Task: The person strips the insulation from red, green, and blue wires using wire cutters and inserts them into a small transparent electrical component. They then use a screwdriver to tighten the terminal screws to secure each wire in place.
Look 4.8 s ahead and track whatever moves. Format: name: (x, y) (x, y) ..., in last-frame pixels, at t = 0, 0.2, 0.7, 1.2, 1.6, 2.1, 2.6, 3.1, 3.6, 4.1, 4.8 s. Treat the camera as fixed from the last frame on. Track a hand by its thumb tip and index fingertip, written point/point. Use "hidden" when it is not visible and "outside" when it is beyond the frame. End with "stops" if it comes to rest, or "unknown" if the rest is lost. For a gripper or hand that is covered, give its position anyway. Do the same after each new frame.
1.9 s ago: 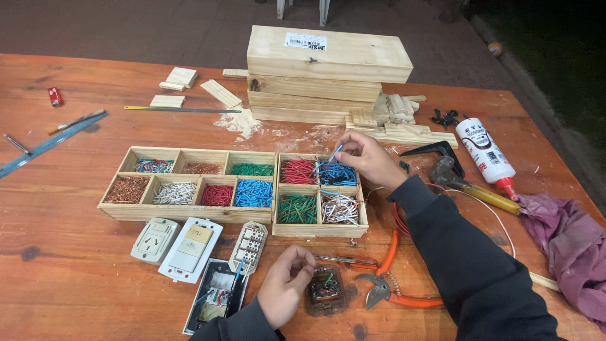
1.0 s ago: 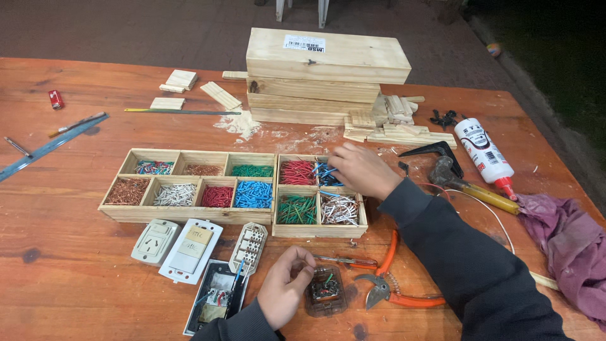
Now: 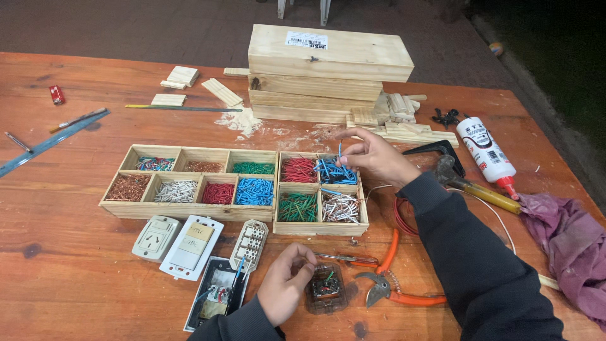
short blue wire: (340, 153) (344, 167) (343, 254) (349, 266) (353, 265) (351, 282) (354, 280) (347, 282) (361, 274) (358, 280) (352, 282)
left hand: (311, 265)/(313, 266) (308, 261)/(311, 260) (331, 271)/(334, 279) (329, 274)/(326, 280) (325, 278)/(331, 275) (329, 284)/(322, 293) (329, 286)/(323, 298) (322, 286)/(319, 298) (327, 290)/(328, 247) (337, 306)/(333, 264) (331, 294)/(329, 270)
right hand: (340, 161)/(335, 141) (344, 171)/(336, 155) (348, 251)/(348, 244) (357, 267)/(360, 260) (363, 266)/(364, 258) (360, 276)/(369, 279) (362, 286)/(358, 244) (362, 281)/(361, 276) (374, 274)/(360, 269) (358, 284)/(355, 278) (357, 284)/(350, 279)

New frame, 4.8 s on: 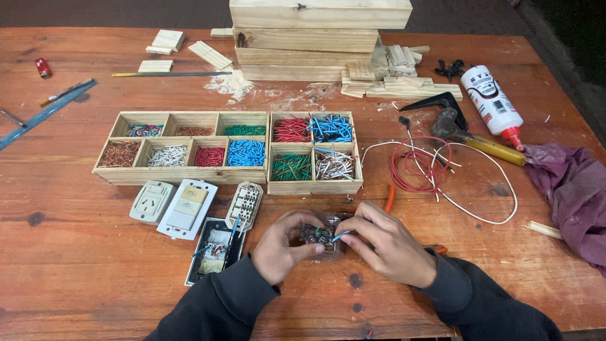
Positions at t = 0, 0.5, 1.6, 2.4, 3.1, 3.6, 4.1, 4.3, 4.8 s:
short blue wire: (341, 235) (351, 230) (338, 218) (337, 212) (333, 219) (330, 216) (327, 216) (324, 213) (315, 208)
small transparent electrical component: (318, 240) (314, 233) (316, 232) (317, 234) (316, 234) (316, 234) (315, 233) (316, 233) (311, 227)
orange-handled screwdriver: hidden hidden hidden hidden hidden hidden hidden (341, 215) (358, 199)
left hand: (323, 249)/(321, 227) (322, 241)/(315, 222) (327, 242)/(319, 224) (327, 241)/(318, 224) (326, 239)/(317, 224) (325, 237)/(317, 224) (323, 231)/(318, 222) (320, 229)/(316, 221) (312, 228)/(308, 216)
right hand: (345, 237)/(339, 233) (352, 233)/(343, 232) (334, 219)/(340, 231) (330, 228)/(325, 223) (326, 229)/(327, 227) (326, 230)/(324, 226) (328, 230)/(326, 225) (345, 219)/(343, 211) (373, 206)/(374, 193)

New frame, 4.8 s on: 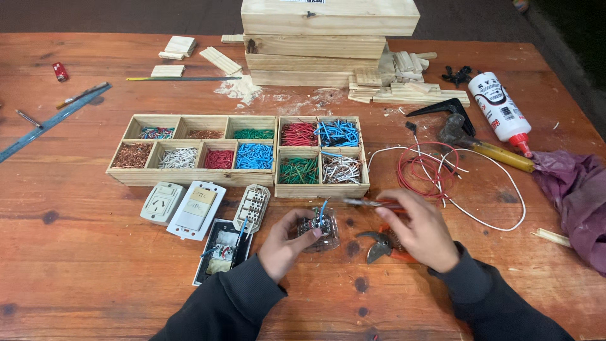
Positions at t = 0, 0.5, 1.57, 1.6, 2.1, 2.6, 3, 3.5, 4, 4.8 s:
short blue wire: (322, 212) (312, 211) (316, 220) (316, 221) (319, 211) (315, 208) (311, 206) (313, 209) (314, 211) (313, 217)
orange-handled screwdriver: (365, 203) (369, 224) (366, 222) (366, 223) (366, 221) (366, 228) stops
left hand: (319, 232)/(315, 220) (315, 232)/(302, 224) (318, 233)/(303, 226) (318, 233)/(303, 226) (316, 229)/(315, 226) (314, 226)/(309, 230) (311, 225)/(307, 226) stops
right hand: (380, 211)/(381, 198) (383, 228)/(377, 219) (387, 224)/(381, 215) (388, 225)/(383, 215) (388, 214)/(383, 212) (383, 228)/(383, 224) (384, 229)/(380, 222) (384, 228)/(384, 231) (384, 228)/(384, 234) (382, 232)/(379, 218)

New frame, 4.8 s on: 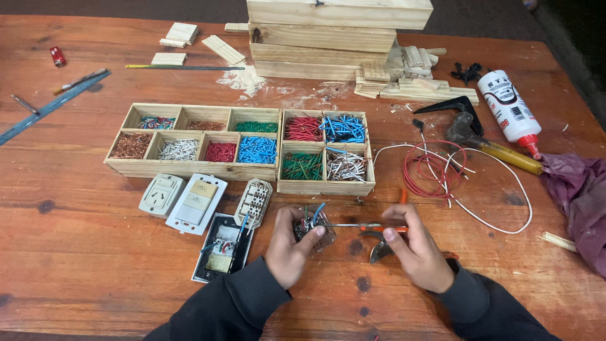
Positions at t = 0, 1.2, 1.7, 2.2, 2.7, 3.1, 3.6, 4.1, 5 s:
short blue wire: (317, 213) (316, 211) (318, 216) (315, 222) (315, 209) (322, 208) (317, 205) (313, 203) (312, 197)
left hand: (319, 228)/(308, 220) (320, 235)/(307, 226) (321, 237)/(312, 226) (317, 233)/(307, 222) (321, 234)/(310, 228) (315, 222)/(313, 214) (310, 220)/(308, 214) (306, 217)/(309, 218) (305, 214)/(308, 216)
right hand: (388, 230)/(385, 217) (391, 228)/(388, 223) (393, 231)/(394, 237) (386, 235)/(387, 216) (391, 226)/(389, 213) (387, 228)/(386, 215) (387, 237)/(386, 223) (382, 236)/(375, 226) (386, 233)/(377, 217)

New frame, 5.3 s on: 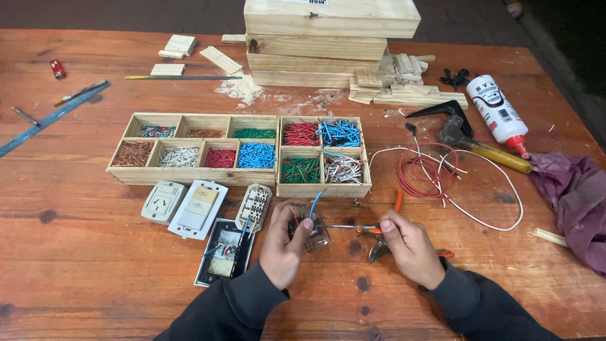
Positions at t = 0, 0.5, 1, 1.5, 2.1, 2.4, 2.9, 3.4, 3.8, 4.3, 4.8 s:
right hand: (384, 222)/(385, 238) (378, 226)/(374, 227) (380, 228)/(380, 237) (381, 238)/(375, 222) (378, 231)/(383, 244) (384, 234)/(380, 217) (387, 226)/(384, 232) (384, 225)/(384, 239) (384, 230)/(382, 233) (382, 241)/(378, 226) (381, 233)/(377, 226)

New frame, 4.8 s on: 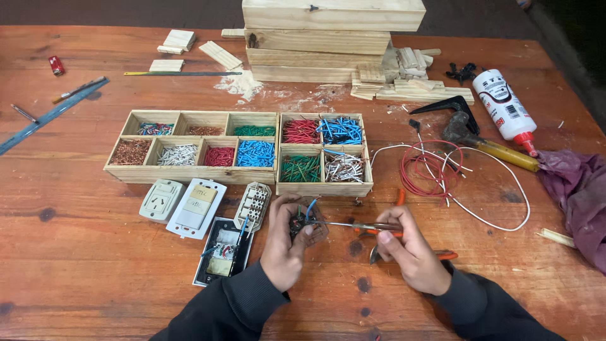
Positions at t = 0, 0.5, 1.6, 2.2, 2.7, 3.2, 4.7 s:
short blue wire: (310, 208) (315, 216) (309, 214) (310, 211) (317, 218) (312, 207) (316, 215)
orange-handled screwdriver: (361, 225) (362, 229) (361, 233) (358, 239) stops
right hand: (383, 234)/(378, 226) (386, 226)/(389, 242) (380, 236)/(378, 243) (369, 254)/(369, 231) (369, 248)/(363, 259) (372, 244)/(366, 228) (361, 252)/(366, 238)

